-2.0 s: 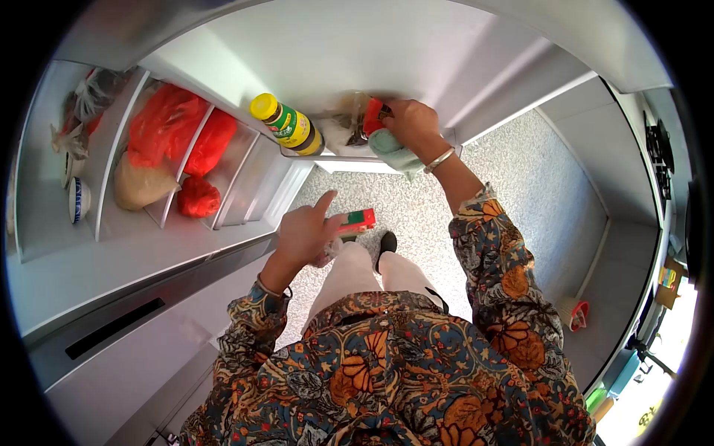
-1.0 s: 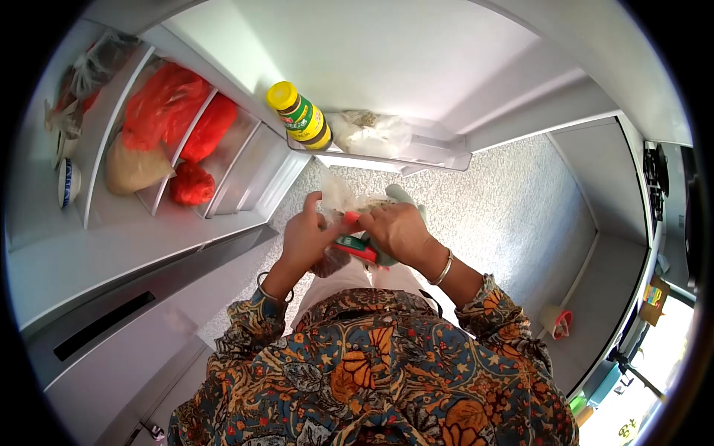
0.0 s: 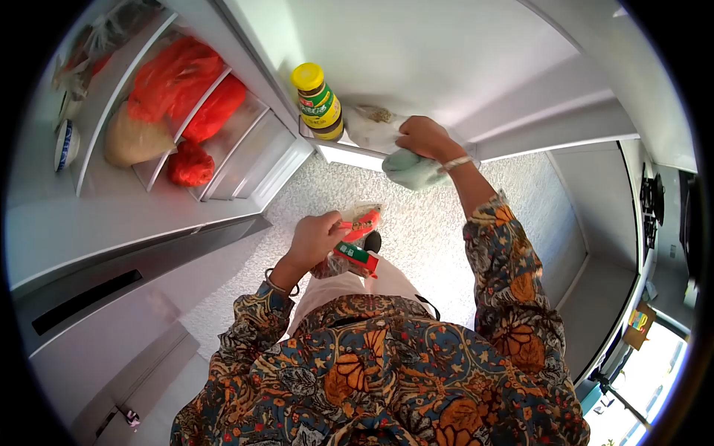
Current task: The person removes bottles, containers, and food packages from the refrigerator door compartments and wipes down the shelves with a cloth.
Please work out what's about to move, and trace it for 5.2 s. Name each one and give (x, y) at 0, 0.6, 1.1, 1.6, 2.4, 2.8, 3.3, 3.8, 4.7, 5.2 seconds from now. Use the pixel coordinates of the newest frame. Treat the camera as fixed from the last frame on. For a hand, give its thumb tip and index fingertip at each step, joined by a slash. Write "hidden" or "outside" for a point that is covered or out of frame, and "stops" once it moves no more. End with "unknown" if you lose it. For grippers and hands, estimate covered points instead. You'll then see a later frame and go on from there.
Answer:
green cleaning cloth: (411, 169) (414, 167) (402, 158) (406, 170) (425, 177) (403, 192) (416, 169) (433, 198) (441, 257) (512, 46)
red and green food packet: (356, 258) (362, 257) (364, 261) (369, 235) (372, 237) (363, 240) (370, 243) (385, 232) (393, 263) (354, 264)
small clear bag of dark red food: (329, 265) (330, 269) (334, 271) (335, 252) (339, 256) (333, 260) (340, 261) (353, 261) (360, 270) (324, 279)
clear spice packet with red label: (360, 222) (365, 225) (368, 229) (377, 211) hidden hidden hidden (394, 249) hidden hidden
small clear packet of brownish seeds: (374, 113) (374, 113) (376, 111) (384, 136) (369, 208) (359, 214) (368, 216) (374, 203) hidden hidden
white plastic bag of food: (374, 130) (374, 130) (374, 130) (374, 130) (374, 130) (374, 130) (385, 133) (428, 125) (385, 227) (338, 225)
left hand: (347, 231)/(337, 228) (352, 233)/(344, 232) (354, 240)/(346, 236) (365, 207)/(351, 215) (361, 212)/(356, 215) (353, 216)/(345, 222) (363, 219)/(344, 227) (368, 205)/(370, 214) (366, 217)/(377, 224) (330, 240)/(339, 245)
right hand: (400, 143)/(406, 140) (404, 133)/(409, 130) (384, 117)/(385, 113) (403, 143)/(405, 140) (407, 145)/(420, 143) (405, 175)/(415, 168) (412, 129)/(408, 124) (438, 162)/(446, 162) (412, 228)/(404, 204) (469, 44)/(485, 16)

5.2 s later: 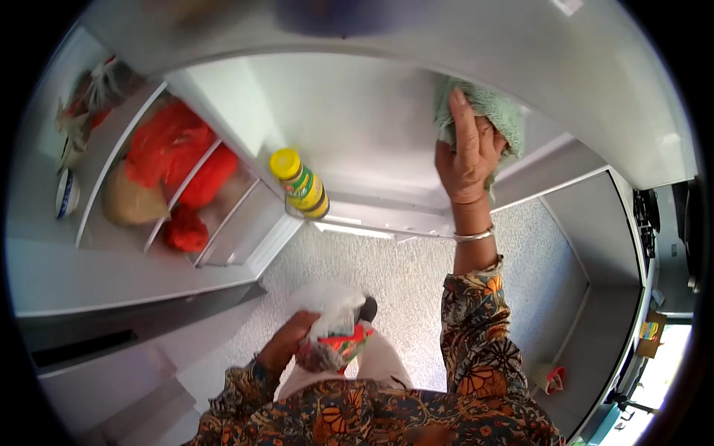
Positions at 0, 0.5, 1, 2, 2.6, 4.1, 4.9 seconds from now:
green cleaning cloth: (485, 115) (412, 134) (313, 71) (369, 199) (432, 205) (484, 248) (422, 214)
red and green food packet: (348, 339) (317, 334) (318, 336) (348, 331) (359, 319) (385, 256) (384, 257)
small clear bag of dark red food: (319, 355) (291, 349) (291, 350) (327, 351) (338, 343) (363, 285) (364, 283)
white plastic bag of food: (329, 306) (292, 297) (289, 298) (328, 304) (333, 299) (349, 240) (343, 243)
left hand: (323, 317)/(333, 322) (296, 311)/(307, 317) (294, 314)/(304, 318) (323, 311)/(335, 311) (328, 300)/(336, 303) (356, 239)/(363, 249) (357, 236)/(366, 246)
right hand: (444, 118)/(455, 89) (405, 152)/(388, 138) (309, 85)/(250, 65) (380, 213)/(361, 203) (436, 220)/(427, 216) (495, 233)/(484, 230) (435, 218)/(437, 217)

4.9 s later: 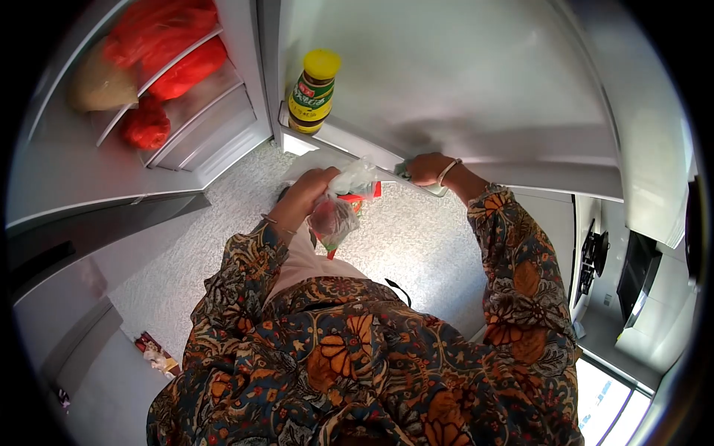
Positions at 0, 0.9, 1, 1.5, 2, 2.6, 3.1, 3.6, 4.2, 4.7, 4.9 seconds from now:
green cleaning cloth: (406, 168) (394, 150) (372, 146) (401, 156) (421, 187) (445, 286) (461, 268) (436, 199) (396, 183) (364, 164) (392, 206)
red and green food packet: (359, 197) (296, 233) (294, 230) (289, 233) (287, 238) (279, 241) (271, 242) (260, 248) (279, 236) (310, 237) (325, 258)
small clear bag of dark red food: (331, 219) (275, 251) (272, 253) (266, 258) (266, 260) (255, 264) (242, 264) (235, 273) (261, 261) (269, 274) (272, 275)
white plastic bag of food: (335, 172) (269, 202) (263, 204) (255, 206) (254, 212) (243, 217) (231, 214) (221, 228) (243, 214) (263, 198) (278, 202)
left hand: (338, 169)/(342, 182) (260, 206)/(273, 205) (253, 208)/(267, 207) (243, 213)/(258, 212) (243, 217)/(259, 216) (229, 223)/(247, 219) (222, 214)/(240, 213) (215, 232)/(236, 232) (232, 221)/(248, 216) (264, 232)/(275, 225) (275, 236)/(283, 219)
right hand: (419, 176)/(420, 176) (406, 147)/(406, 132) (379, 146)/(375, 132) (408, 160)/(411, 153) (410, 182)/(415, 180) (466, 280)/(455, 276) (474, 281)/(471, 273) (459, 207)/(468, 174) (394, 171)/(387, 165) (398, 163)/(380, 152) (452, 216)/(435, 205)

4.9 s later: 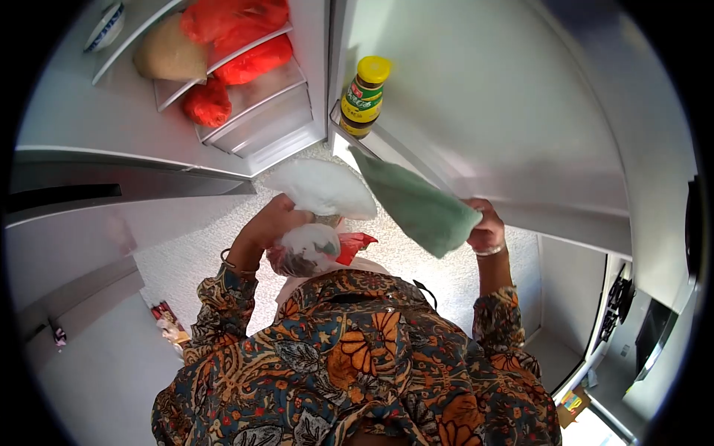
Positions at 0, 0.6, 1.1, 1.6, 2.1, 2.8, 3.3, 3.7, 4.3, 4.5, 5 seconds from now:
green cleaning cloth: (422, 207) (412, 208) (429, 269) (437, 295) (399, 333) (395, 280) (405, 281) (398, 277) (405, 263) (400, 253) (409, 260)
red and green food packet: (353, 245) (393, 292) (401, 296) (455, 297) (457, 330) (443, 282) (434, 263) (410, 242) (424, 234) (423, 224) (427, 240)
small clear bag of dark red food: (301, 252) (340, 276) (351, 276) (410, 273) (413, 280) (393, 238) (395, 218) (374, 191) (370, 203) (366, 236) hidden
clear spice packet with red label: hidden (408, 274) (446, 280) (519, 301) (480, 307) (456, 243) (445, 222) (439, 210) (443, 222) stops
small clear packet of brownish seeds: hidden (378, 250) (396, 242) (465, 225) (459, 260) (446, 218) hidden hidden hidden hidden hidden
white plastic bag of food: (319, 187) (398, 228) (435, 216) (506, 221) (484, 239) (449, 198) (442, 208) (415, 183) (422, 182) stops
left hand: (311, 216)/(321, 204) (369, 236)/(382, 223) (387, 223)/(405, 195) (447, 216)/(453, 204) (453, 252)/(464, 235) (437, 209)/(438, 208) (411, 194)/(416, 196) (404, 181)/(406, 171) (384, 145)/(383, 162) (401, 193)/(390, 206) unknown
right hand: (477, 224)/(462, 211) (415, 175)/(388, 172) (428, 241)/(396, 226) (451, 316)/(442, 297) (405, 336)/(409, 329) (420, 253)/(453, 240) (435, 252)/(431, 249) (428, 253)/(425, 254) (434, 240)/(429, 241) (431, 231)/(428, 231) (438, 240)/(433, 242)

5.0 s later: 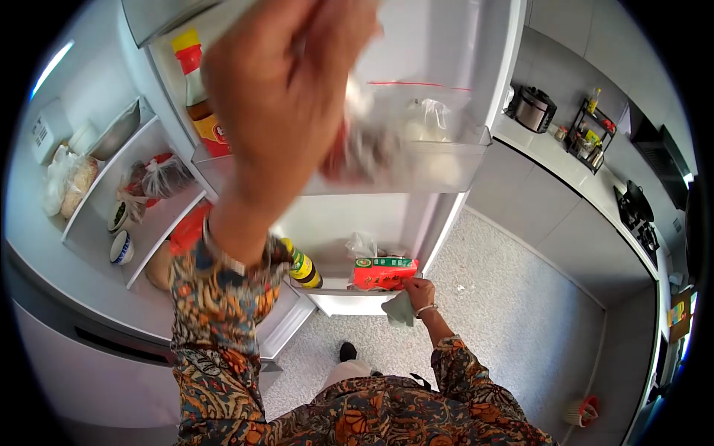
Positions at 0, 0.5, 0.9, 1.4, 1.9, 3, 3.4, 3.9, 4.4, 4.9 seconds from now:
green cleaning cloth: (399, 308) (401, 306) (420, 351) (368, 378) (353, 347) (322, 297) (328, 283) (308, 280) (309, 280) (321, 293)
yellow-capped sauce bottle: (300, 265) (300, 265) (300, 265) (288, 259) (242, 238) (233, 310) (263, 330) (277, 321) (280, 331) (287, 321)
left hand: outside/(357, 16) (404, 80)/(370, 76) (293, 273)/(271, 264) (302, 249)/(289, 251) (267, 242)/(262, 240) (258, 327)/(260, 322) (288, 324)/(292, 314) (302, 310)/(305, 303) (303, 323)/(306, 319) (312, 306)/(311, 298)
right hand: (404, 280)/(406, 286) (409, 271)/(410, 269) (436, 324)/(414, 334) (378, 362)/(369, 370) (369, 326)/(353, 332) (315, 292)/(314, 276) (335, 278)/(343, 272) (310, 279)/(312, 272) (310, 274)/(309, 267) (310, 289)/(313, 289)

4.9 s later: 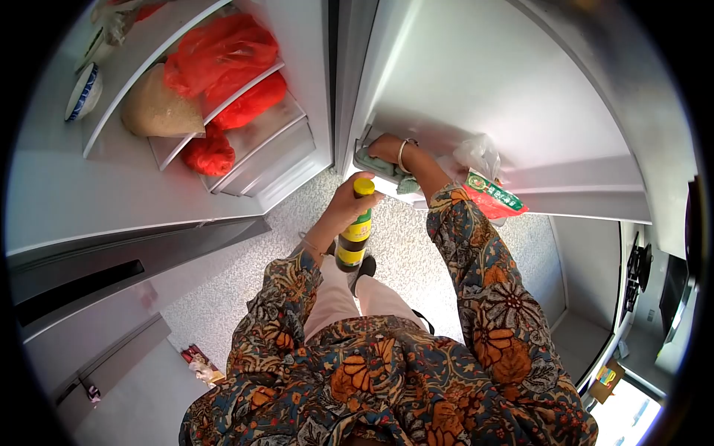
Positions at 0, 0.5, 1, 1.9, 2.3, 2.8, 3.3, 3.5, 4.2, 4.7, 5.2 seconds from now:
green cleaning cloth: (379, 165) (379, 160) (313, 243) (366, 145) (385, 176) (385, 170) (326, 253) (370, 216) (365, 153) (382, 177) (372, 258)
yellow-capped sauce bottle: (356, 226) (353, 224) (283, 304) (267, 306) (262, 312) (271, 308) (276, 326) (275, 329) (265, 317) (263, 308) (264, 311)
left hand: (381, 197)/(377, 180) (376, 198)/(373, 184) (292, 287)/(289, 284) (273, 294)/(270, 291) (265, 298)/(263, 295) (271, 297)/(270, 294) (273, 314)/(270, 312) (273, 316)/(270, 314) (267, 308)/(264, 306) (260, 299)/(256, 296) (258, 299)/(253, 297)
right hand: (368, 158)/(368, 155) (370, 141)/(364, 149) (302, 247)/(307, 234) (369, 149)/(376, 131) (372, 162)/(360, 156) (383, 156)/(360, 153) (319, 245)/(315, 226) (384, 186)/(390, 171) (370, 157)/(370, 153) (368, 147)/(361, 155) (368, 233)/(367, 227)

